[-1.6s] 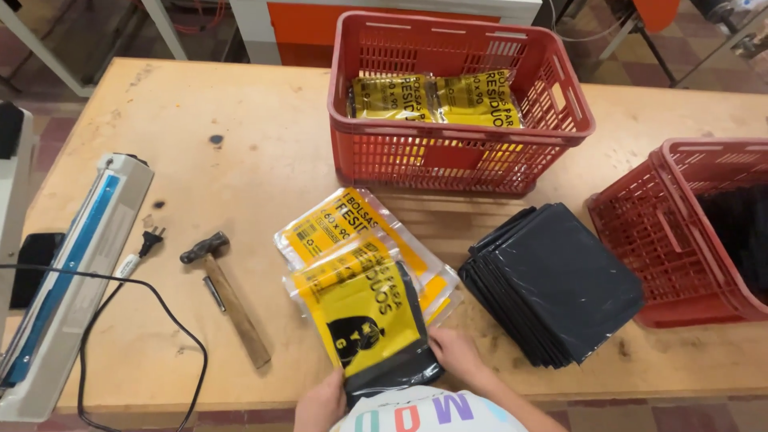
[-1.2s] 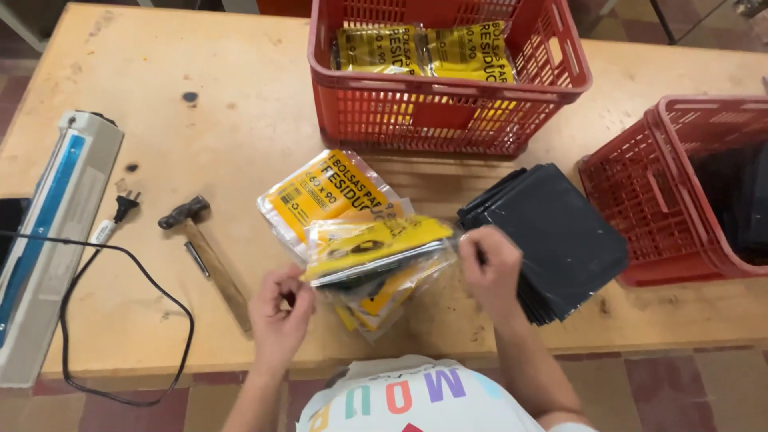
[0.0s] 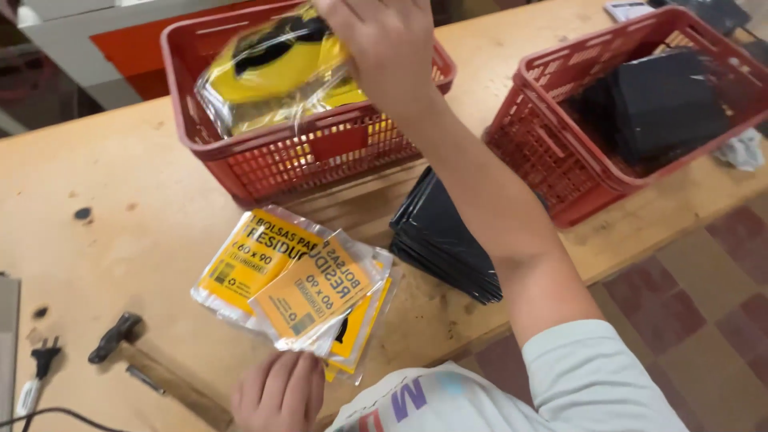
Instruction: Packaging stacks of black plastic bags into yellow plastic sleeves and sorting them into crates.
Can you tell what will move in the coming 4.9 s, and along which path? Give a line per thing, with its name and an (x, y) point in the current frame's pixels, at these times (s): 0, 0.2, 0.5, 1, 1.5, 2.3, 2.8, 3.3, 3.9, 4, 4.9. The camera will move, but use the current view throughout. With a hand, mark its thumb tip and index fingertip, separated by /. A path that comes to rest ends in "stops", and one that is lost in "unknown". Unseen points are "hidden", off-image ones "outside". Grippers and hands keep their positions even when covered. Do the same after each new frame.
yellow printed plastic sleeve: (276, 70) (346, 51) (354, 79) stops
yellow printed plastic sleeve: (318, 292) (318, 284) (314, 282) (294, 276) (294, 276) (287, 274) (265, 270) (253, 271) (250, 271) (249, 269) (247, 280)
folded pack of black bags: (446, 230) (446, 230) (481, 213) (425, 249) (377, 327) (377, 302) (380, 290) (373, 310) (378, 313) (379, 313) (370, 299)
left hand: (316, 359)/(311, 354) (334, 328)/(330, 318) (344, 325)/(328, 293) (317, 280)/(343, 283) (348, 316)/(351, 305) (253, 276)/(250, 275) (319, 314)/(290, 284) (306, 291)/(302, 293) (309, 285)/(305, 285) (305, 281)/(305, 285) (243, 266)/(244, 269)
right hand: (344, 10)/(326, 10) (390, 104)/(392, 99) (445, 256)/(438, 219) (402, 293)/(402, 290) (380, 306)/(375, 274) (407, 274)/(397, 266) (416, 261)/(410, 257) (404, 279)/(402, 274) (408, 282)/(406, 276) (409, 282)/(406, 277) (399, 268)/(394, 263)

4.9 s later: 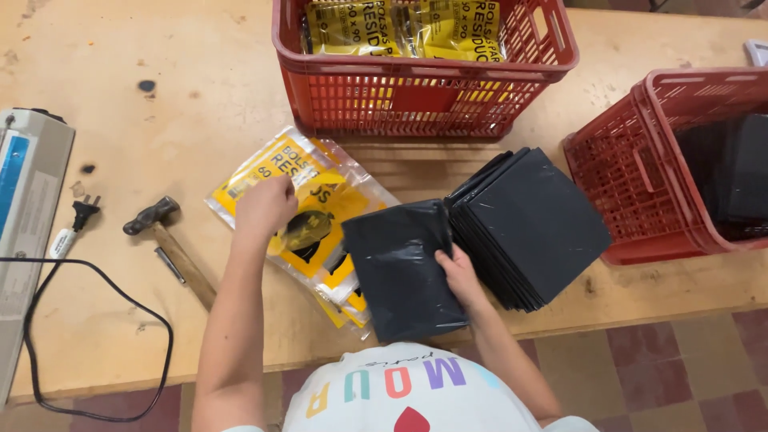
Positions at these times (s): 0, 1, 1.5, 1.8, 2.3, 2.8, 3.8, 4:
yellow printed plastic sleeve: (294, 210) (276, 195) (284, 202) (288, 203) (295, 209) (304, 225) (356, 300) (310, 335)
folded pack of black bags: (404, 270) (395, 276) (381, 278) (359, 294) (349, 286) (353, 291) (385, 325) (321, 349)
left hand: (292, 195)/(290, 197) (315, 223)/(314, 221) (334, 235)/(329, 230) (333, 244)/(332, 243) (288, 281)/(284, 277) (303, 306)/(300, 289) (363, 333)/(352, 326) (373, 351)/(368, 344)
right hand: (437, 248)/(433, 242) (422, 252)/(421, 252) (401, 258)/(402, 260) (364, 257)/(369, 247) (370, 220)/(370, 224) (377, 232)/(377, 238) (388, 353)/(398, 273) (368, 322)/(369, 313)

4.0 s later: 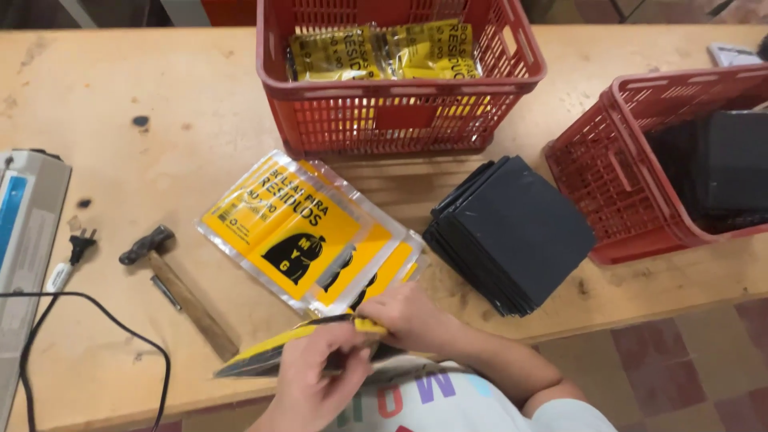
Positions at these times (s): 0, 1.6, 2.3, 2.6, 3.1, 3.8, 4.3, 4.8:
yellow printed plastic sleeve: (306, 342) outside (434, 51) stops
folded pack of black bags: (522, 229) (522, 229) (522, 229) (520, 212) (374, 284) (392, 282) stops
left hand: (363, 347)/(357, 339) (301, 279)/(304, 273) (348, 294)/(352, 293) (351, 307)/(355, 305) (348, 262)/(331, 250) (320, 255)/(315, 252) (331, 260)/(320, 251) (330, 260)/(325, 259)
right hand: (360, 324)/(361, 316) outside (494, 245)/(494, 229) (504, 243)/(494, 229) (375, 327)/(364, 319) (417, 286)/(418, 278) (417, 282)/(417, 267) (418, 282)/(419, 272)

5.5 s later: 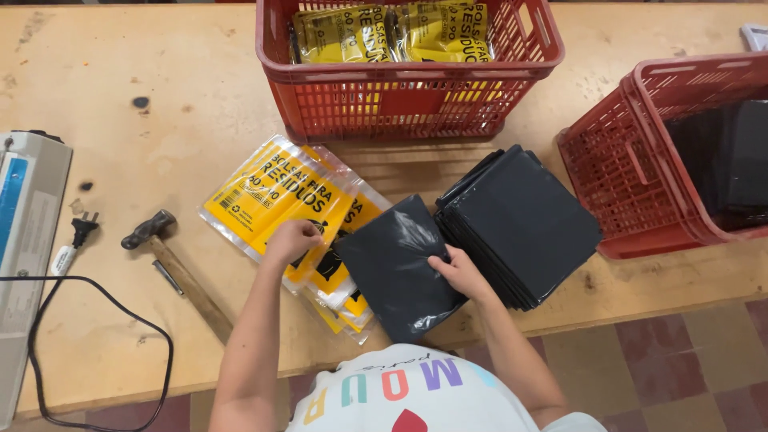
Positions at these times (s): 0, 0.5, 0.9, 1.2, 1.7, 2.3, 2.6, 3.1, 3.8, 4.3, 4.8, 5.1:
yellow printed plastic sleeve: (282, 206) (292, 212) (291, 208) (294, 197) (281, 203) (281, 208) (269, 179) (309, 209) (315, 210) (319, 209) (322, 221) (319, 219)
folded pack of black bags: (400, 269) (397, 248) (393, 218) (391, 205) (379, 229) (355, 217) (321, 229) (402, 226) (387, 292) (382, 296) (359, 301) (353, 292)
left hand: (320, 241)/(321, 240) (297, 220)/(302, 218) (280, 191)/(282, 190) (266, 183)/(267, 182) (326, 206)/(326, 198) (266, 165)/(263, 168) (231, 167)/(233, 160) (374, 219)/(367, 219) (338, 246)/(334, 250) (349, 239)/(343, 241) (355, 254)/(352, 252) (296, 288)/(292, 279)
right hand: (427, 256)/(421, 253) (420, 251)/(417, 249) (439, 238)/(439, 242) (427, 225)/(428, 228) (397, 235)/(397, 235) (382, 216)/(381, 215) (329, 223)/(328, 218) (447, 251)/(451, 240) (424, 281)/(423, 286) (420, 280)/(421, 286) (387, 258)/(394, 251) (387, 236)/(387, 238)

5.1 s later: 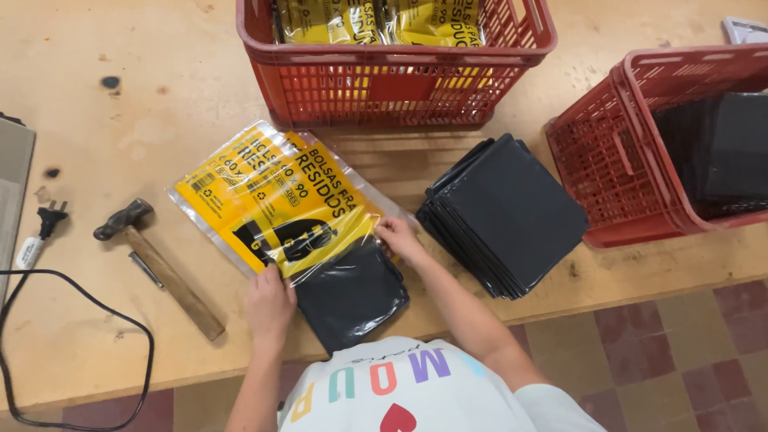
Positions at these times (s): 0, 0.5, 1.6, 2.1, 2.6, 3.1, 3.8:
yellow printed plastic sleeve: (306, 210) (355, 269) hidden (441, 23) stops
folded pack of black bags: (346, 288) (375, 323) hidden hidden hidden hidden hidden
yellow printed plastic sleeve: (235, 204) (235, 204) (235, 204) (235, 204) (235, 204) (235, 204) (258, 206)
folded pack of black bags: (514, 210) (514, 210) (514, 210) (514, 210) (512, 215) (387, 276) (392, 280)
left hand: (284, 281)/(279, 272) (314, 344)/(314, 342) (313, 315)/(306, 312) (333, 292)/(332, 291) (368, 279)/(373, 280) (360, 246)/(349, 241) (300, 240)/(299, 244)
right hand: (376, 228)/(377, 229) (415, 307)/(416, 316) unknown

